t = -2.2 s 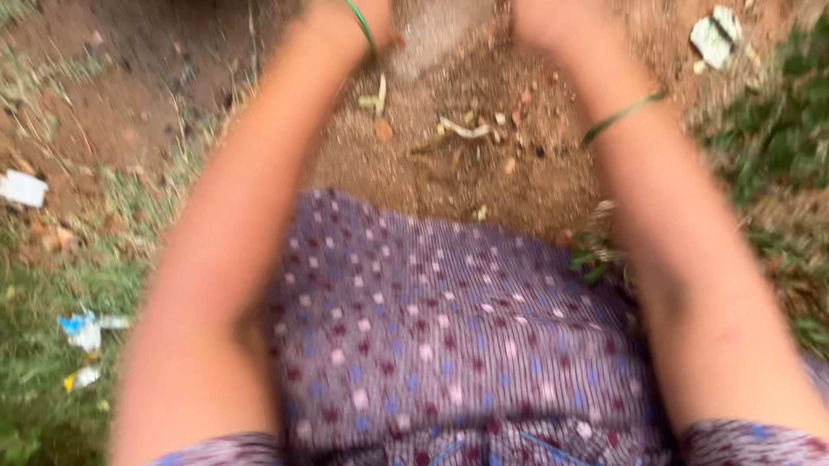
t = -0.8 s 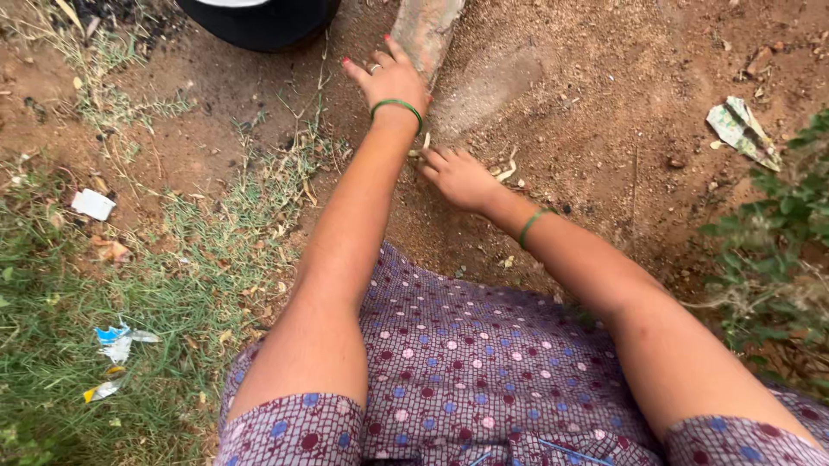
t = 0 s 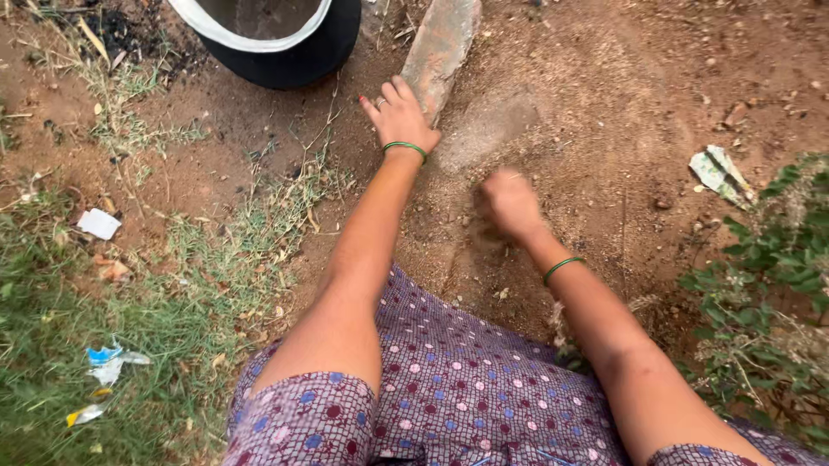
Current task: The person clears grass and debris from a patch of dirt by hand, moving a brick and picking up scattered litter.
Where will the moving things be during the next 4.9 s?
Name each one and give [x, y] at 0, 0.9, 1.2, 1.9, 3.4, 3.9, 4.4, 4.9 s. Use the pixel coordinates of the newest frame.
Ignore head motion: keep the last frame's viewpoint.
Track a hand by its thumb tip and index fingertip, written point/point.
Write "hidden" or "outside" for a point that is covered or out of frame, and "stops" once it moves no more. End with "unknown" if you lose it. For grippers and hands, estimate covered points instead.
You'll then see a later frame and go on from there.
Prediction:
reddish-grey brick: [438, 54] [477, 50] [479, 52] [470, 65] [391, 169] [377, 152] stops
blue and white torn wrapper: [110, 361] [110, 361] [110, 361] [110, 361] [110, 361] [110, 361] outside hidden
pale curved dry twig: [499, 207] [570, 150] [570, 150] [570, 150] [570, 150] [570, 150] [570, 150] hidden
left hand: [433, 134]/[388, 74] [443, 127]/[416, 64] [444, 130]/[416, 63] [440, 140]/[412, 73] [319, 341]/[288, 335] [244, 282]/[224, 274] [163, 328]/[156, 332] [151, 327]/[155, 328]
right hand: [488, 199]/[491, 195] [514, 153]/[528, 117] [505, 151]/[516, 119] [479, 148]/[476, 90] [433, 152]/[394, 133] [410, 170]/[400, 157] [245, 286]/[233, 276] [241, 310]/[222, 294]

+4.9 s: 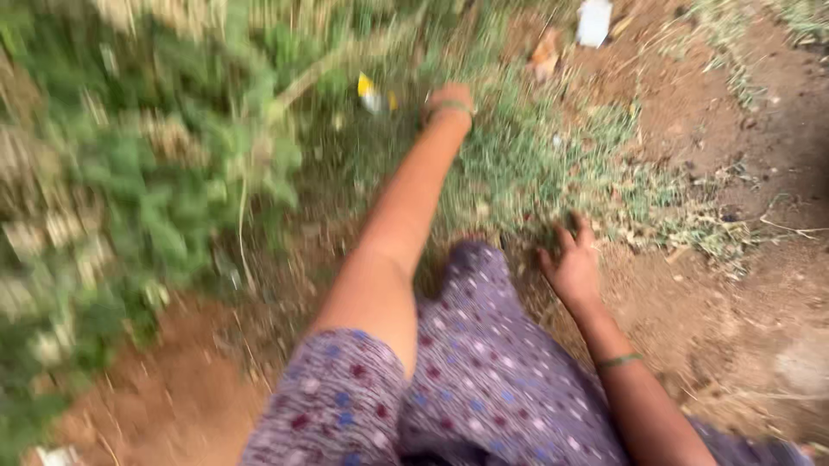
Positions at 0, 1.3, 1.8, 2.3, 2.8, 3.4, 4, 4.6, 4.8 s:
left hand: [455, 97]/[448, 95] [518, 143]/[527, 136] [551, 136]/[557, 121] [513, 205]/[530, 147] [555, 184]/[595, 161] [524, 148]/[519, 125] [523, 196]/[545, 150] [464, 170]/[470, 152] [475, 170]/[480, 156]
right hand: [543, 255]/[558, 225] [580, 217]/[584, 211] [496, 228]/[489, 221] [815, 205]/[817, 197] [621, 214]/[673, 190] [586, 206]/[605, 179] [633, 191]/[637, 169] [600, 190]/[611, 193] [577, 258]/[590, 260]

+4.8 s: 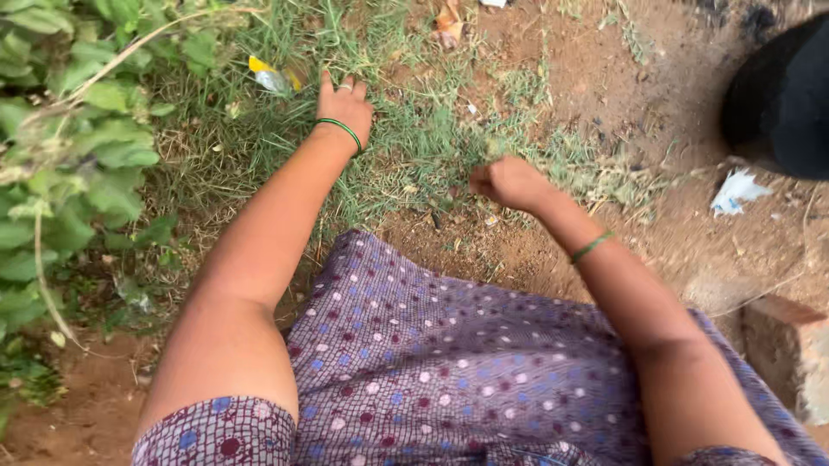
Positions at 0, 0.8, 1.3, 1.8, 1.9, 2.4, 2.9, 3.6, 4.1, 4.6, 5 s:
clump of wiry grass: [606, 171] [606, 171] [606, 171] [606, 171] [606, 171] [606, 171] [606, 171] [623, 151] [625, 148] [626, 146] [663, 115]
left hand: [360, 124]/[362, 108] [397, 134]/[399, 127] [407, 102]/[408, 86] [450, 101]/[459, 80] [446, 99]/[457, 78] [431, 99]/[429, 75] [467, 126]/[487, 105] [459, 121]/[468, 101] [456, 121]/[469, 103] [454, 127]/[469, 105] [437, 135]/[452, 103]
right hand: [475, 190]/[489, 189] [470, 142]/[499, 119] [486, 124]/[497, 103] [482, 112]/[494, 110] [478, 112]/[492, 114] [455, 187]/[467, 185] [540, 141]/[541, 125] [504, 137]/[543, 135] [517, 128]/[534, 153] [523, 128]/[538, 149] [599, 114]/[608, 131]

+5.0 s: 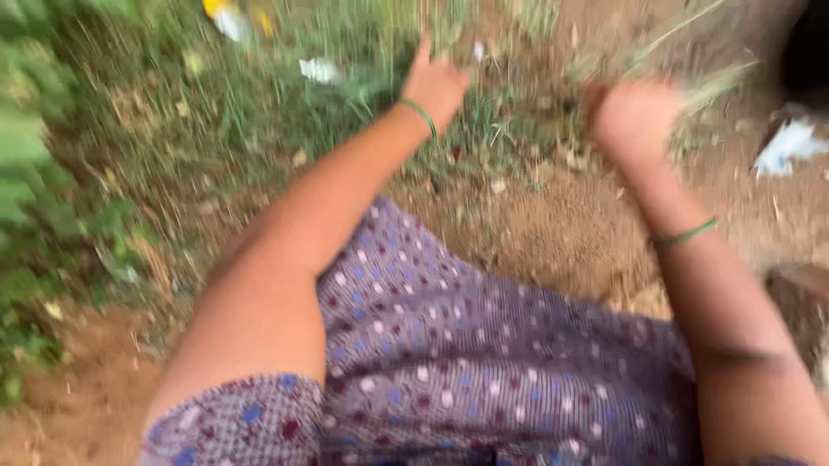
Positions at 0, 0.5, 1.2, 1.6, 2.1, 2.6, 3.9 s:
clump of wiry grass: [680, 93] [680, 139] [680, 139] [664, 164] [652, 173] [689, 150] [663, 167]
left hand: [434, 122]/[449, 86] [419, 105]/[425, 85] [423, 105]/[425, 89] [427, 104]/[431, 89] [410, 105]/[422, 81] [404, 89]/[416, 71] [415, 89]/[441, 51]
right hand: [608, 91]/[618, 110] [538, 148]/[567, 109] [520, 171]/[556, 171] [517, 157]/[541, 179] [516, 210]/[547, 215] [603, 211]/[624, 182] [428, 165]/[439, 164]

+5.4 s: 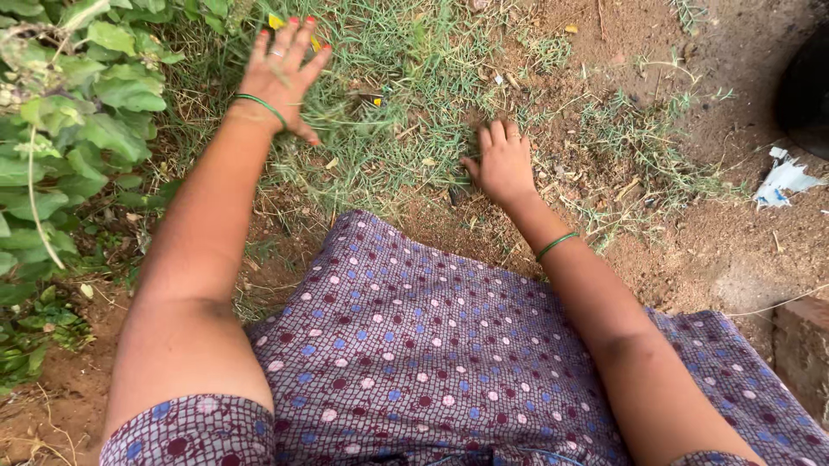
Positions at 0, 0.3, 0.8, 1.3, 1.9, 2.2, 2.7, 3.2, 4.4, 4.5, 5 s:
green grass tuft: [395, 162] [395, 162] [395, 162] [419, 167] [401, 201] [426, 202] [387, 173] [348, 74] [387, 46] [383, 77] [325, 34]
left hand: [312, 144]/[328, 47] [368, 132]/[428, 81] [378, 109]/[414, 84] [368, 112]/[402, 86] [370, 112]/[404, 84] [457, 159]/[441, 157] [431, 172]/[409, 171] [402, 111]/[367, 46] [461, 104]/[464, 99] [458, 121]/[477, 101] [395, 81]/[399, 12]
right hand: [462, 160]/[485, 125] [464, 150]/[495, 136] [463, 141]/[479, 143] [445, 190]/[450, 187] [464, 227]/[488, 223] [549, 209]/[543, 204] [757, 210]/[807, 176] [498, 124]/[518, 77] [534, 79]/[534, 74] [521, 88]/[530, 78] [484, 90]/[498, 96]

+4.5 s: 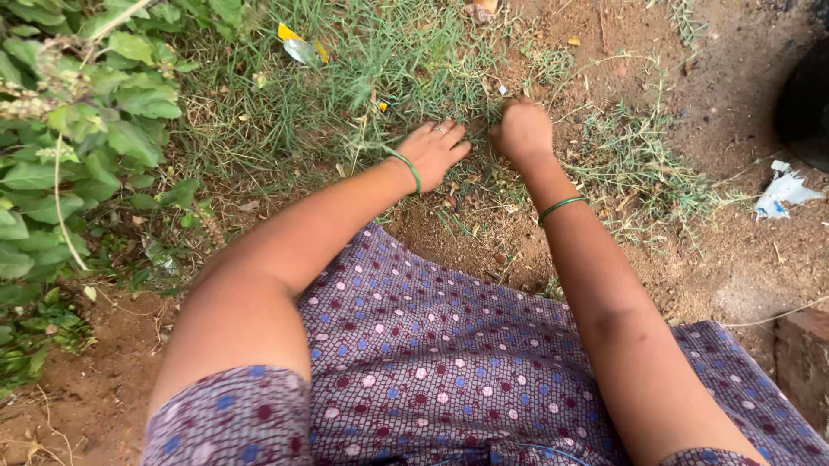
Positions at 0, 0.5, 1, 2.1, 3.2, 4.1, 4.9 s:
green grass tuft: [365, 140] [310, 96] [250, 79] [278, 125] [371, 140] [347, 100] [357, 89]
left hand: [442, 163]/[459, 144] [380, 125]/[381, 62] [321, 104]/[317, 56] [344, 160]/[344, 161] [392, 196]/[396, 176] [379, 133]/[413, 107] [394, 119]/[428, 74]
right hand: [501, 129]/[509, 118] [466, 132]/[479, 136] [454, 216]/[466, 219] [438, 201]/[446, 190] [439, 201]/[441, 186] [442, 214]/[442, 182] [430, 198]/[438, 173]

